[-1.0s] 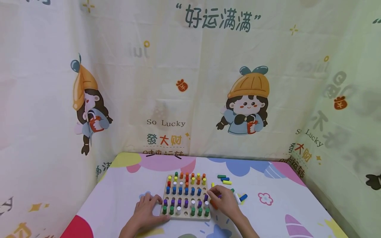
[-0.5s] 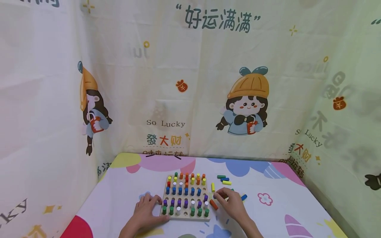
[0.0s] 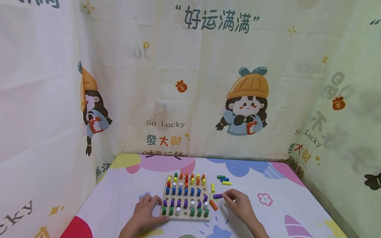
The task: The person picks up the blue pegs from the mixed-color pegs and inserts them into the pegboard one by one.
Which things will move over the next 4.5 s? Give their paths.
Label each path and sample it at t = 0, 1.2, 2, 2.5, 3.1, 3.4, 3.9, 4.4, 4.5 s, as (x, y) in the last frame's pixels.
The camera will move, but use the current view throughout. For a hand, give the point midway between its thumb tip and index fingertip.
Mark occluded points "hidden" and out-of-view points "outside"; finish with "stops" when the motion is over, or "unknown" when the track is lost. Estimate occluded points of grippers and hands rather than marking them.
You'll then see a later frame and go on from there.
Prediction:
right hand: (223, 198) (242, 197) (246, 200) (245, 200) (244, 203) (244, 204) (244, 205) (243, 201) (241, 200)

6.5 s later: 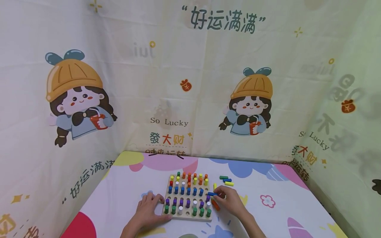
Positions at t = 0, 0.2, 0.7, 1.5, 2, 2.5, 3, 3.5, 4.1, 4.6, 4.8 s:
right hand: (213, 198) (212, 197) (210, 195) (211, 196) (220, 196) (228, 190) (232, 187) (233, 183) (232, 182) (230, 182) (230, 184)

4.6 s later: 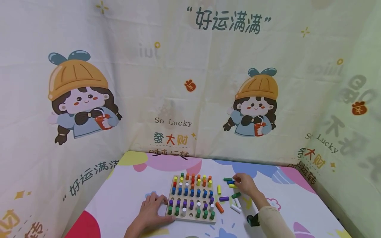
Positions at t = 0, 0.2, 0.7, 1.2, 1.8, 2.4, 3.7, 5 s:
blue peg: (231, 182) (230, 183) (230, 184) (231, 183) (227, 185) (223, 188) (214, 191) (211, 189)
right hand: (234, 183) (234, 186) (233, 188) (233, 188) (230, 190) (226, 192) (217, 194) (214, 188)

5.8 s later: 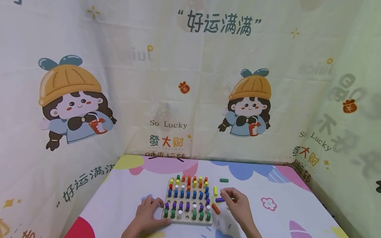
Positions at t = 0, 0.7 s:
right hand: (220, 193) (221, 213)

